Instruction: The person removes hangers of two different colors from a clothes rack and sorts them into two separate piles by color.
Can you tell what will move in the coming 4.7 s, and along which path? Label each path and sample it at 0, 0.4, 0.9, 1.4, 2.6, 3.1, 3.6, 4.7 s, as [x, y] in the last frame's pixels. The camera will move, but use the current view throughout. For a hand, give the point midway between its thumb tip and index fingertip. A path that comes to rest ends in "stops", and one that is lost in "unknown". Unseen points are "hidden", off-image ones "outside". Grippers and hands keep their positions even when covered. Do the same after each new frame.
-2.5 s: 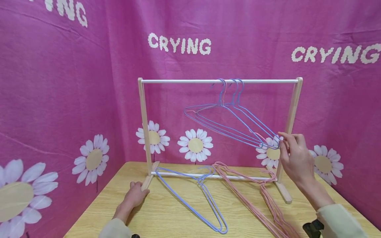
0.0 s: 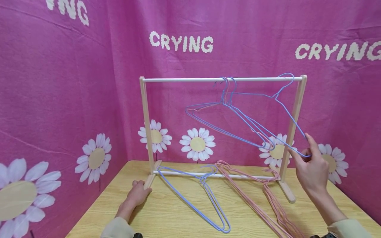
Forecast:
blue wire hanger: [271, 119] [277, 113] [279, 128] [269, 142] [220, 171] [201, 178] [199, 187] [201, 197]
right hand: [294, 141] [300, 139] [305, 154] [295, 165] [247, 185] [230, 191] [229, 199] [247, 170]

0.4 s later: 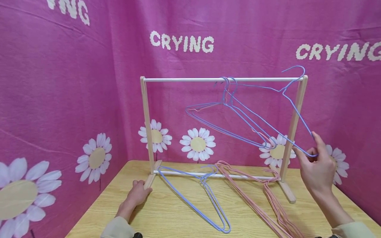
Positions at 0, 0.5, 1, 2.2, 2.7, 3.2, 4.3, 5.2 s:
blue wire hanger: [277, 114] [280, 128] [269, 142] [221, 171] [201, 178] [199, 187] [201, 197] [201, 197]
right hand: [300, 140] [306, 154] [295, 165] [247, 185] [230, 191] [229, 199] [247, 170] [266, 139]

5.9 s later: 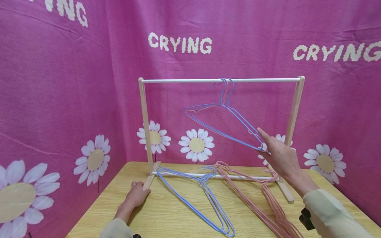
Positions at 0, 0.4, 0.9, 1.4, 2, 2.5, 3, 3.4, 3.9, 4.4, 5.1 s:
blue wire hanger: [229, 124] [228, 124] [231, 123] [253, 117] [268, 121] [268, 135] [254, 152] [251, 158] [245, 169] [236, 174] [233, 179]
right hand: [258, 141] [255, 142] [261, 140] [276, 139] [289, 147] [290, 159] [279, 173] [274, 179] [265, 186] [246, 192] [239, 191]

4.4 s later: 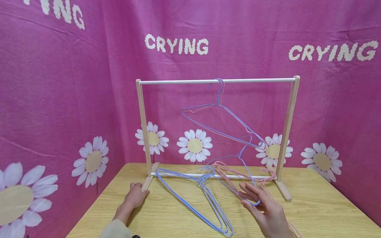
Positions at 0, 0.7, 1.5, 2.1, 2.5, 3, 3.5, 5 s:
blue wire hanger: [233, 173] [231, 178] [234, 200] [230, 201] [229, 200] [227, 200] [226, 194] [201, 183]
right hand: [243, 190] [237, 191] [256, 216] [242, 223] [243, 219] [245, 219] [249, 216] [227, 192]

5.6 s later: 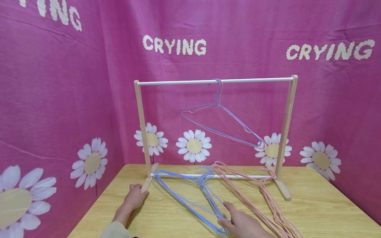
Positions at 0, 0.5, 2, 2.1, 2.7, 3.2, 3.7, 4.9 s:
pink wire hanger: [222, 123] [222, 123] [223, 122] [226, 122] [238, 117] [255, 121] [268, 125] [262, 181]
right hand: [222, 207] [232, 191] [254, 136] [257, 136] [266, 137] [280, 145] [294, 153] [288, 193]

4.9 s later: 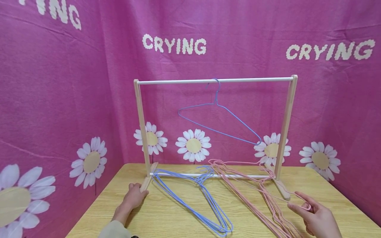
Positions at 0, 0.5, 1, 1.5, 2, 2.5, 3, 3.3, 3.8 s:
pink wire hanger: [261, 180] [257, 192] [254, 195] stops
right hand: [287, 193] [286, 210] [280, 222] [280, 225] [278, 218] [260, 161] [250, 137] [247, 135] [241, 134]

